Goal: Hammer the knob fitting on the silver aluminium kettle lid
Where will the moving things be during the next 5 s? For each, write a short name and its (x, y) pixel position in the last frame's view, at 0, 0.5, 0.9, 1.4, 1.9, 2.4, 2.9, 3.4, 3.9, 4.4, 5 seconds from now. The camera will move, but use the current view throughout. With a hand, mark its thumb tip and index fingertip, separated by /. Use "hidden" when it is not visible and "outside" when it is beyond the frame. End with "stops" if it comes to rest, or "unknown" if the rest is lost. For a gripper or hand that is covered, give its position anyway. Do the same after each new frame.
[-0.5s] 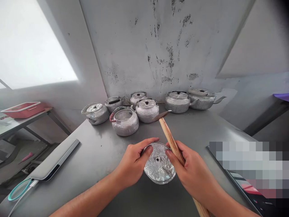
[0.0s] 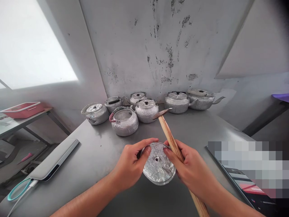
round silver aluminium kettle lid: (158, 163) (159, 161) (159, 162) (154, 151) (155, 155) (157, 165) (157, 163) (154, 150) (153, 150) (157, 142) (157, 141)
hammer with wooden handle: (180, 158) (181, 159) (180, 159) (182, 159) (181, 158) (179, 161) (180, 158) (183, 157) (184, 160) (187, 157) (187, 159)
left hand: (151, 148)/(157, 142) (150, 147)/(154, 141) (150, 147)/(154, 142) (146, 140)/(148, 134) (150, 154)/(152, 135) (153, 151)/(158, 144) (153, 150)/(157, 143) (144, 153)/(157, 142) (145, 156)/(148, 128) (147, 145)/(151, 136) (149, 147)/(150, 135)
right hand: (164, 148)/(165, 150) (165, 149)/(166, 150) (165, 149)/(166, 150) (163, 149)/(164, 146) (165, 149)/(165, 149) (164, 153)/(163, 153) (162, 151)/(163, 150) (167, 154)/(164, 144) (165, 146)/(164, 144) (169, 142)/(169, 140) (168, 144)/(168, 142)

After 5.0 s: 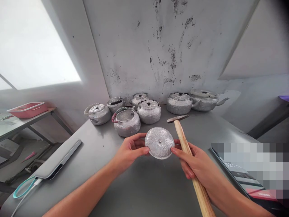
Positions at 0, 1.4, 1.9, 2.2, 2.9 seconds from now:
round silver aluminium kettle lid: (159, 143) (147, 156) (148, 156) stops
hammer with wooden handle: (191, 162) (174, 163) (167, 165) stops
left hand: (151, 148)/(153, 136) (150, 159)/(144, 135) (155, 171)/(146, 137) stops
right hand: (171, 145)/(170, 144) (165, 154)/(165, 152) (163, 158)/(161, 155) (164, 157)/(161, 157) (162, 159)/(161, 167)

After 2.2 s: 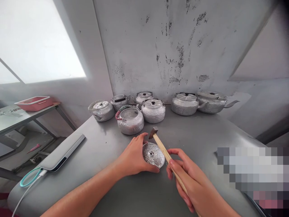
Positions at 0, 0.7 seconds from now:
right hand: (169, 157)/(166, 157) (167, 160)/(165, 167)

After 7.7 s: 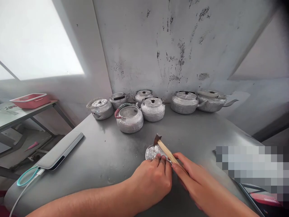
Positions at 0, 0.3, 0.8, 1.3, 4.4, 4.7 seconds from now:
hammer with wooden handle: (177, 166) (178, 166) (178, 163) (178, 165) hidden (182, 163)
left hand: (166, 172)/(170, 162) (165, 174)/(171, 165) (159, 170)/(165, 162) (164, 173)/(167, 162) (160, 173)/(164, 168) (157, 172)/(161, 175)
right hand: (173, 163)/(169, 164) (172, 165)/(168, 156) (171, 158)/(168, 151) (173, 165)/(179, 182) unknown

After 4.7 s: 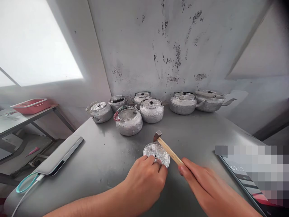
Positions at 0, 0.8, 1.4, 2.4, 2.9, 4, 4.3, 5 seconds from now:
round silver aluminium kettle lid: (156, 156) (151, 150) (144, 144) (146, 144) stops
hammer with wooden handle: (181, 164) (181, 159) (178, 165) (185, 171) (180, 167) (178, 165) (177, 168) (178, 170)
left hand: (157, 175)/(161, 177) (154, 165)/(151, 136) (147, 158)/(146, 131) (145, 142)/(144, 137) stops
right hand: (187, 175)/(179, 176) (181, 160)/(188, 179) (176, 166)/(182, 181) (177, 161)/(174, 170) (178, 163)/(174, 173) (177, 165)/(173, 173) (178, 165)/(174, 174) (176, 166)/(175, 178)

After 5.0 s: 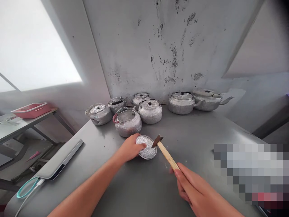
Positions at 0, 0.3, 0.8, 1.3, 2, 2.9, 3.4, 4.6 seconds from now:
hammer with wooden handle: (177, 170) (180, 164) (178, 166) (176, 169) hidden (178, 167) (178, 168) (176, 163)
right hand: (175, 166)/(174, 178) (178, 163)/(172, 170) (175, 164)/(174, 176) (179, 165)/(174, 181) unknown

